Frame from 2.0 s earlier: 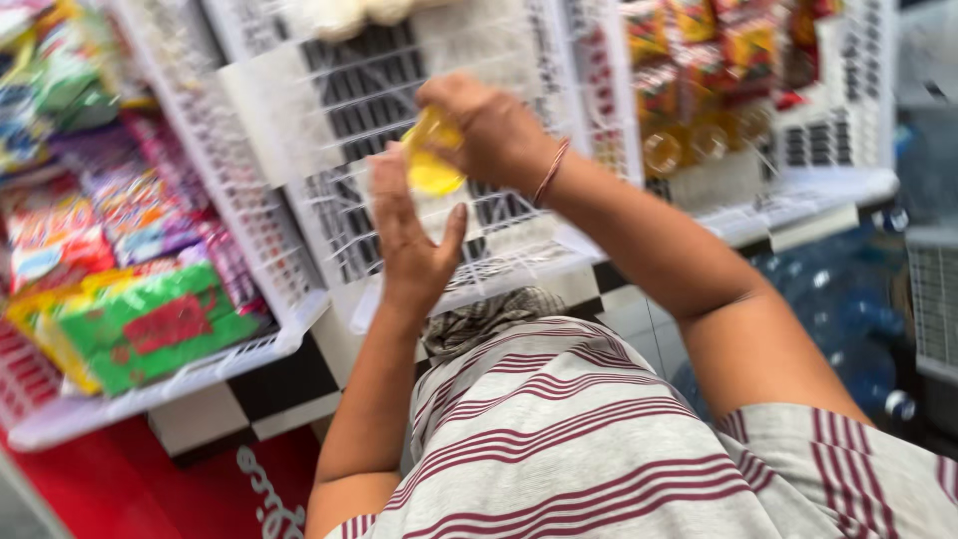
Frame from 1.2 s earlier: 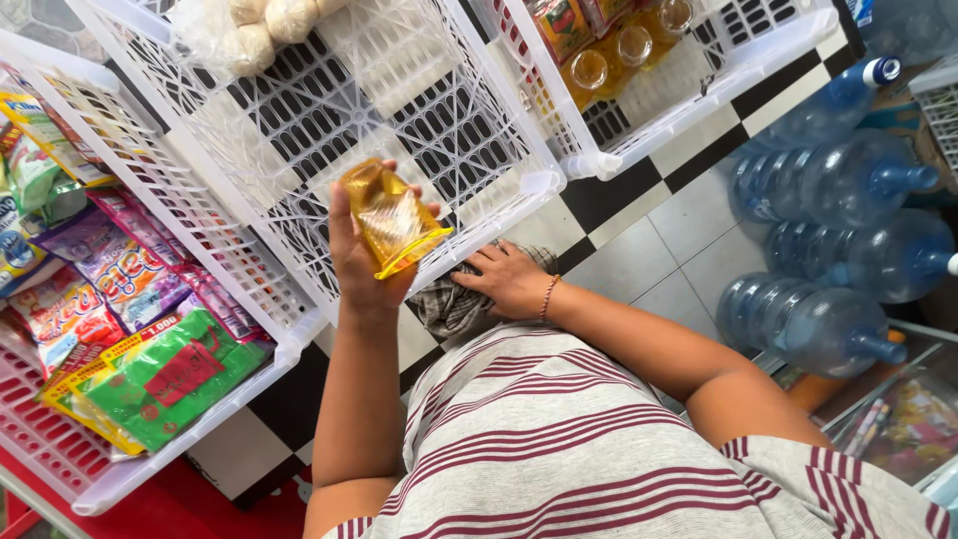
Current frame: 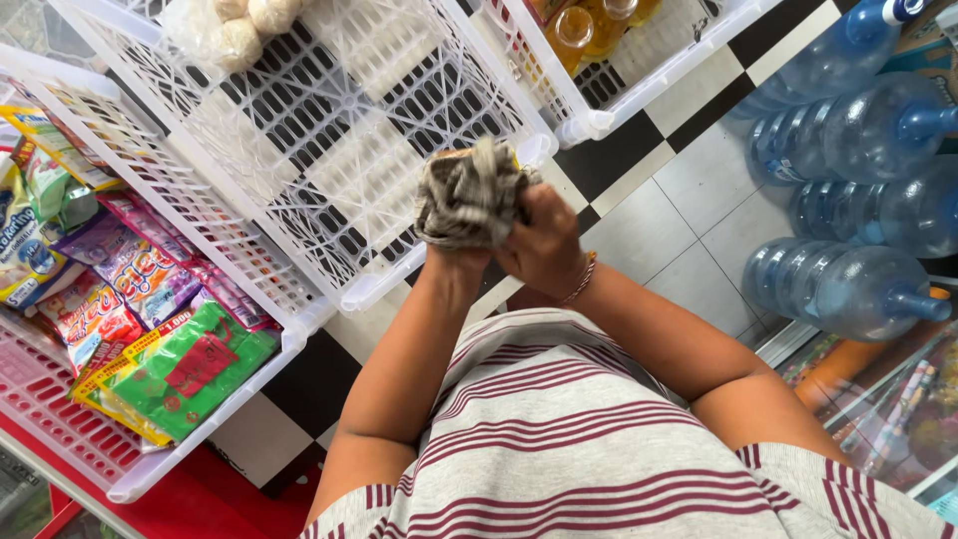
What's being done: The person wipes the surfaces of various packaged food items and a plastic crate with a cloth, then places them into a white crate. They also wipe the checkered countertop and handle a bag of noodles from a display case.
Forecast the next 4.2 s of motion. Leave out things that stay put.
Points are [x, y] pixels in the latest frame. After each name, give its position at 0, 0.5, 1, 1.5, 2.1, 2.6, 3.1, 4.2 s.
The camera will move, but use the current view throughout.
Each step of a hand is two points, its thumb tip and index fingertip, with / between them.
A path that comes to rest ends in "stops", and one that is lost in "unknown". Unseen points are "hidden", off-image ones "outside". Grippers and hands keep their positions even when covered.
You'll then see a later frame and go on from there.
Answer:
small container of yellow cooking oil: [451, 183] [473, 193] [485, 235] [522, 239] [505, 238] [491, 238] [507, 239] [422, 181]
grey checked cloth: [472, 196] [510, 119] [478, 162] [528, 136] [499, 200] [472, 168] [517, 186] [468, 263]
left hand: [453, 158]/[482, 144] [454, 149]/[481, 137] [456, 178]/[473, 158] [477, 185]/[514, 186] [453, 159]/[480, 148] [471, 192]/[504, 188] [511, 219]/[513, 190] [354, 156]/[376, 115]
right hand: [490, 227]/[486, 207] [536, 177]/[541, 138] [499, 196]/[494, 149] [544, 161]/[539, 135] [517, 246]/[524, 206] [503, 174]/[505, 146] [513, 181]/[513, 162] [497, 288]/[453, 247]

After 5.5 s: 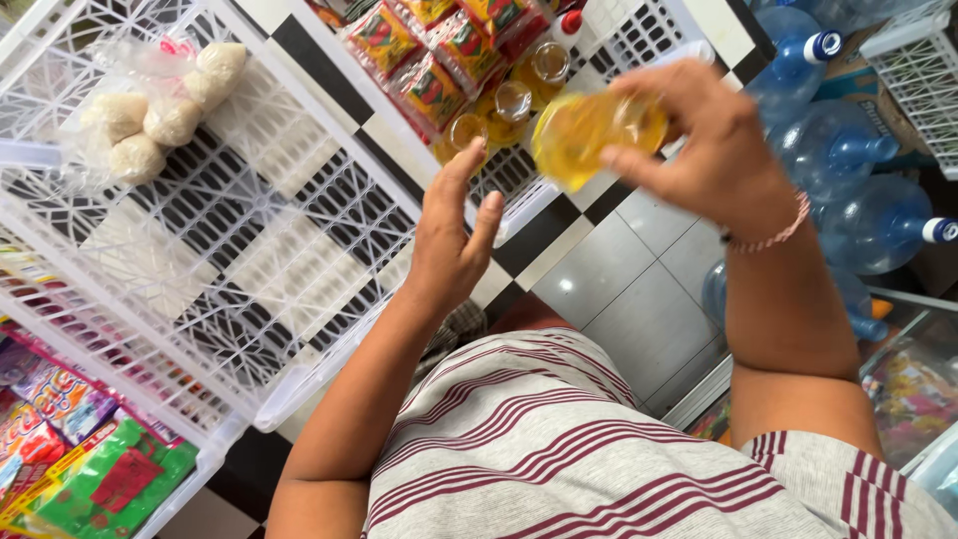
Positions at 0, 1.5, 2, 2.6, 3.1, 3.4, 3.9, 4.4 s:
small container of yellow cooking oil: [596, 135] [593, 59] [601, 61] stops
left hand: [496, 199]/[474, 142] [552, 142]/[562, 76] [546, 128]/[552, 59] [458, 230]/[451, 190] [407, 278]/[402, 250] [363, 294]/[355, 268] [292, 305]/[284, 280] [263, 289]/[256, 263]
right hand: [610, 157]/[621, 96] [598, 83]/[596, 33] [597, 70]/[618, 0] [597, 111]/[599, 86] [467, 203]/[458, 193] [389, 237]/[375, 233] [257, 116]/[247, 100] [259, 77]/[235, 48]

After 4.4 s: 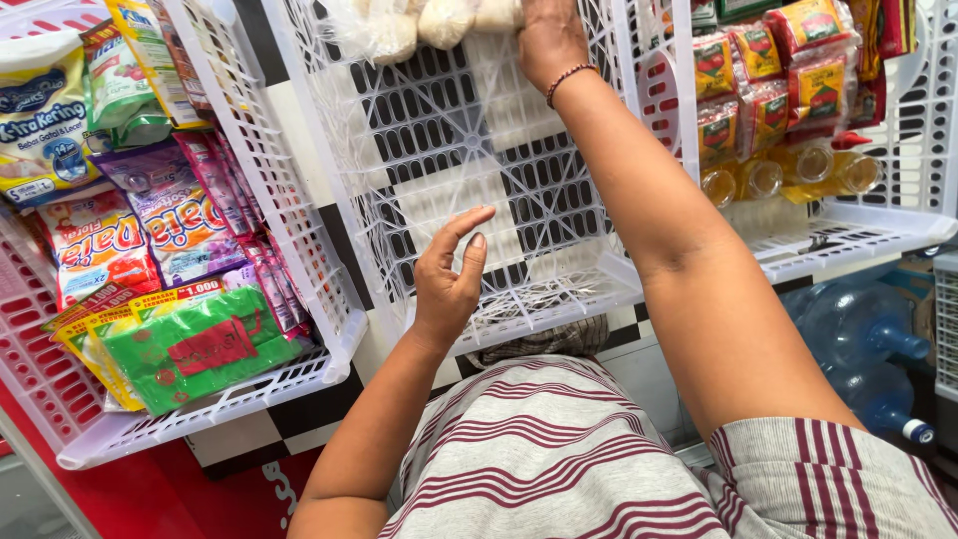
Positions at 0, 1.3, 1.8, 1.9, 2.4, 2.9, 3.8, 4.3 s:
grey checked cloth: [542, 340] [542, 340] [541, 380] [540, 360] [565, 334] [581, 324] [636, 257] [519, 342]
small clear bag of sugar: [498, 12] [503, 278] [492, 296] [523, 291] [539, 318] [556, 349] [533, 407] [492, 290]
left hand: [481, 239]/[487, 212] [478, 247]/[529, 250] [470, 278]/[505, 243] [502, 294]/[535, 260] [520, 308]/[545, 295] [525, 314]/[567, 272] [556, 384]/[566, 383] [458, 263]/[504, 251]
right hand: [521, 25]/outside [539, 369]/[540, 361] [578, 399]/[587, 353] [555, 405]/[579, 362] [581, 367]/[602, 330] [583, 363]/[596, 310] [691, 290]/[701, 255] [536, 395]/[532, 372]

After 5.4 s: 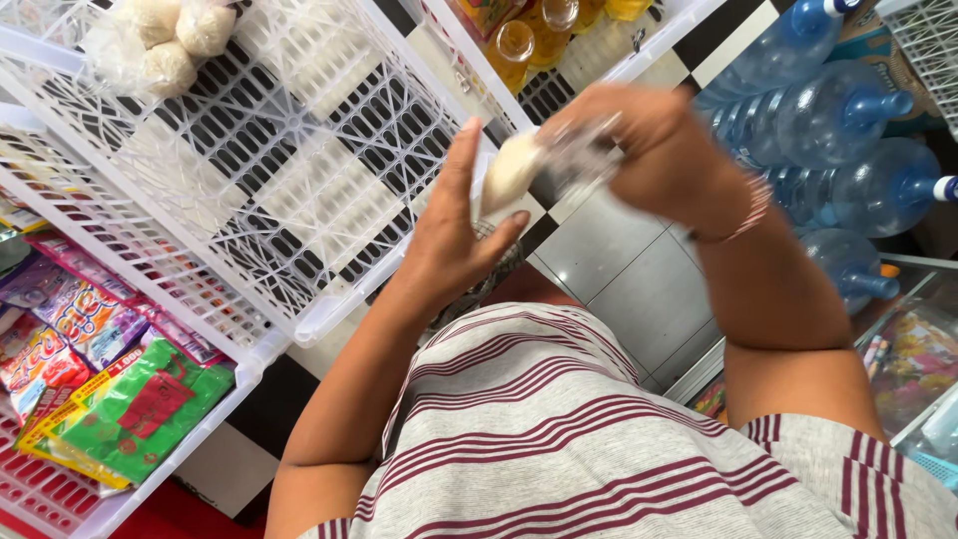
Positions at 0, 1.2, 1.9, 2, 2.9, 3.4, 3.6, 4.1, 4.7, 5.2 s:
grey checked cloth: [486, 281] [486, 281] [486, 281] [486, 281] [486, 281] [440, 283] [440, 283] [362, 217] [396, 221] [457, 308]
small clear bag of sugar: [512, 171] [617, 33] stops
small clear bag of sugar: [205, 27] [205, 27] [205, 27] [206, 13] [281, 191] [325, 254] [332, 257] hidden hidden [410, 231]
left hand: [520, 219]/[474, 121] [428, 185]/[402, 138] [359, 196]/[338, 160] [348, 193]/[328, 157] [348, 206]/[268, 156] [331, 245]/[321, 225] [298, 248]/[313, 210] [348, 229]/[376, 195] [438, 231]/[445, 211] [385, 231]/[395, 218]
right hand: [558, 156]/[545, 140] [624, 40]/outside [230, 12]/[239, 5] [218, 16]/[241, 4] [280, 163]/[274, 151] [438, 308]/[416, 286] [449, 282]/[438, 275] [389, 283]/[359, 238] [432, 235]/[407, 209] [435, 252]/[411, 239]

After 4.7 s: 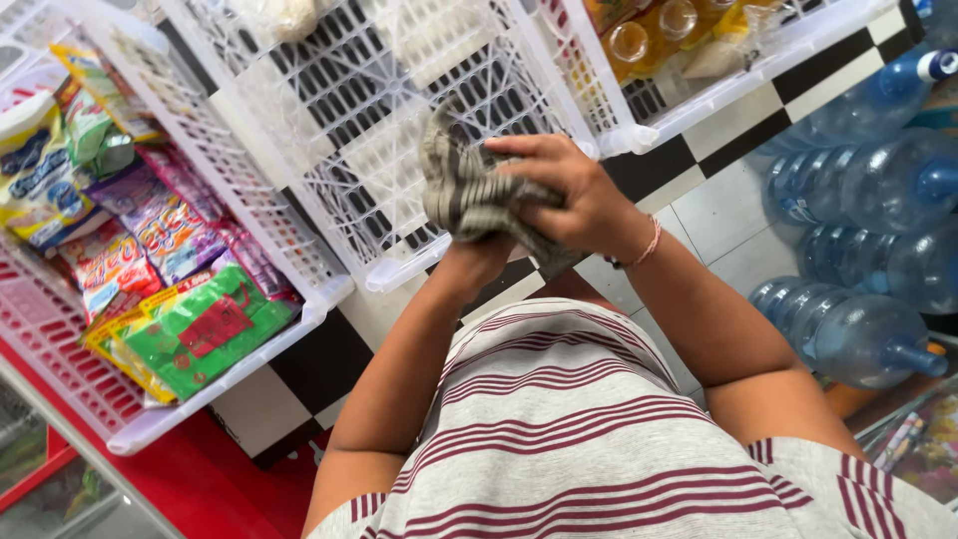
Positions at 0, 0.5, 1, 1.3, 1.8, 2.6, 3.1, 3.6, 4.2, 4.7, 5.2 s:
grey checked cloth: [479, 192] [510, 292] [483, 257] [521, 247] stops
small clear bag of sugar: hidden [506, 197] [473, 172] [513, 208] [674, 95] [676, 82] stops
small clear bag of sugar: [289, 16] [289, 16] [289, 16] [289, 16] [289, 16] [289, 16] [289, 16] [289, 16] [290, 13] [373, 107] [454, 209]
left hand: [521, 208]/[529, 190] [481, 193]/[493, 183] [460, 160]/[461, 126] [528, 220]/[524, 180] [536, 193]/[544, 174] [505, 180]/[513, 168] [477, 169]/[488, 156] [386, 116]/[384, 95] [365, 138]/[353, 117] [432, 128]/[362, 92] [428, 190]/[449, 154]
right hand: [523, 206]/[509, 175] [506, 230]/[484, 215] [504, 267]/[488, 246] [553, 181]/[554, 173] [705, 106]/[697, 80] [711, 67]/[696, 60] [734, 82]/[720, 74] [452, 106]/[442, 98] [284, 29]/[279, 13] [372, 90]/[333, 82] [522, 296]/[507, 290]

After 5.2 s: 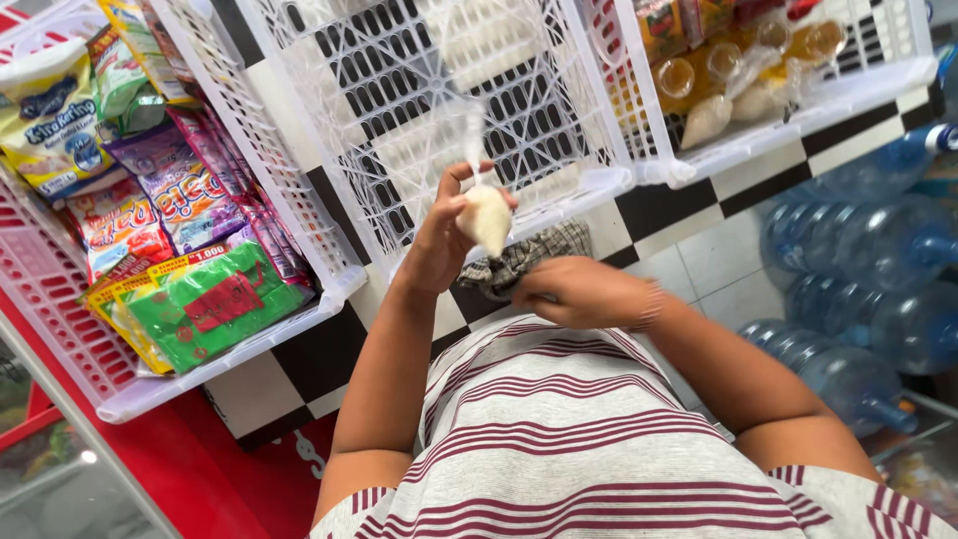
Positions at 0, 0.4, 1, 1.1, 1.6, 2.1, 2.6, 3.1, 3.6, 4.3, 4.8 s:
grey checked cloth: [521, 260] [529, 264] [636, 239] [571, 272] [668, 219] [736, 235] [744, 230] [718, 212] [615, 230] [667, 229] [580, 240]
small clear bag of sugar: [485, 219] [484, 264] [535, 301] [529, 318] [562, 291] [588, 268] [611, 278] [618, 244] [625, 227] [635, 204] hidden
left hand: [464, 197]/[486, 164] [482, 221]/[504, 211] [546, 263]/[561, 268] [552, 260]/[561, 271] [570, 250]/[595, 254] [590, 225]/[617, 225] [614, 240]/[633, 233] [611, 195]/[642, 206] [586, 189]/[635, 195] [614, 202]/[619, 186] [551, 212]/[577, 198]
right hand: [536, 311]/[522, 304] [552, 269]/[541, 248] [655, 290]/[656, 262] [616, 286]/[620, 271] [667, 248]/[656, 227] [732, 255]/[721, 230] [747, 266]/[749, 231] [697, 252]/[720, 218] [624, 255]/[633, 227] [677, 208]/[672, 177] [583, 271]/[592, 237]

